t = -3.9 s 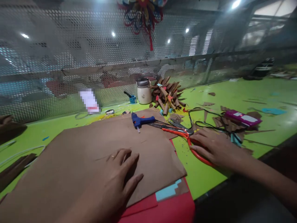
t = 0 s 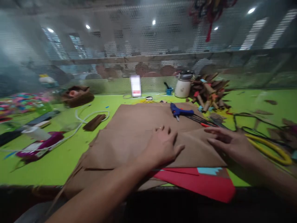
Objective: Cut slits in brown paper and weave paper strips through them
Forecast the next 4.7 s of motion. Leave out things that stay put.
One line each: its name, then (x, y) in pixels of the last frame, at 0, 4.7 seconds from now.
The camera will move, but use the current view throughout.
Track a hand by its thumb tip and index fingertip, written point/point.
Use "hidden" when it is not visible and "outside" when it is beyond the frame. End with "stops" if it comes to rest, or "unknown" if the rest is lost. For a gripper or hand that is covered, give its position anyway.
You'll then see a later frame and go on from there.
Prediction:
large brown paper sheet: (151, 144) (160, 143)
left hand: (185, 146)/(176, 136) (148, 142)/(142, 139)
right hand: (207, 139)/(204, 131) (211, 149)/(197, 139)

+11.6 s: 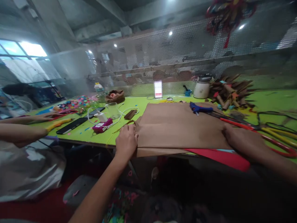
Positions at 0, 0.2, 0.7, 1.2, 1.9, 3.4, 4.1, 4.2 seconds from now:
large brown paper sheet: (179, 129) (177, 127) (171, 129) (172, 129) (171, 129) (168, 127) stops
orange-handled knife: (227, 121) (227, 121) (227, 121) (227, 121) (227, 121) (242, 124) (270, 146) (270, 148)
left hand: (137, 134)/(135, 130) (165, 136)/(166, 137) (193, 161)/(190, 144) (188, 158)/(189, 142) (186, 148)/(184, 143) (200, 131)/(196, 130) stops
right hand: (225, 132)/(226, 134) (226, 131)/(227, 130) (227, 130)/(227, 129) (195, 159)/(188, 142) (249, 149)/(242, 146) (256, 131)/(249, 126) (277, 153)/(261, 144) (278, 154)/(261, 145)

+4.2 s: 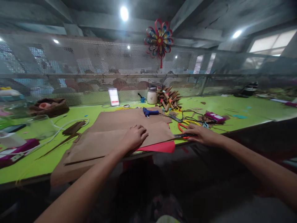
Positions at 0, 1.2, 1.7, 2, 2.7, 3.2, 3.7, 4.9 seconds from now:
large brown paper sheet: (119, 138) (121, 137) (121, 137) (120, 137) (122, 136) (122, 136) (122, 137) (130, 137)
orange-handled knife: (187, 136) (189, 139) (183, 140) (182, 140) (176, 142) (173, 145) (169, 143) (162, 148)
left hand: (148, 133)/(147, 133) (148, 135)/(147, 133) (148, 134)/(147, 134) (149, 134)/(147, 133) (149, 134)/(147, 133) (148, 134)/(146, 134) (151, 133)/(148, 133) (136, 144)/(142, 141)
right hand: (188, 138)/(182, 134) (193, 142)/(187, 137) (186, 142)/(180, 138) (187, 143)/(182, 138) (180, 145)/(176, 141) (179, 148)/(175, 144) (173, 147)/(169, 142) (165, 150)/(165, 149)

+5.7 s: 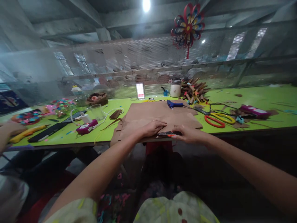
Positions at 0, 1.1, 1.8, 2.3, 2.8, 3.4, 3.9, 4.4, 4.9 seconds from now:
large brown paper sheet: (158, 122) (163, 124) (163, 124) (164, 124) (165, 124) (165, 123) (156, 122) stops
orange-handled knife: (170, 134) (160, 137) (153, 139) (140, 141) (132, 143) (123, 158) (183, 109) (166, 109) (170, 110)
left hand: (163, 127)/(167, 126) (140, 132)/(145, 131) (139, 133)/(144, 131) (140, 134)/(145, 131) (140, 134)/(144, 132) (139, 134)/(144, 132) (152, 133)/(150, 128) (156, 137)/(153, 126) (149, 130)/(151, 128)
right hand: (171, 137)/(169, 136) (164, 140)/(159, 137) (155, 142)/(157, 141) (143, 143)/(146, 143) (136, 144)/(138, 144) (128, 159)/(131, 156) (187, 113)/(187, 113) (171, 117)/(168, 112) (163, 133)/(159, 129)

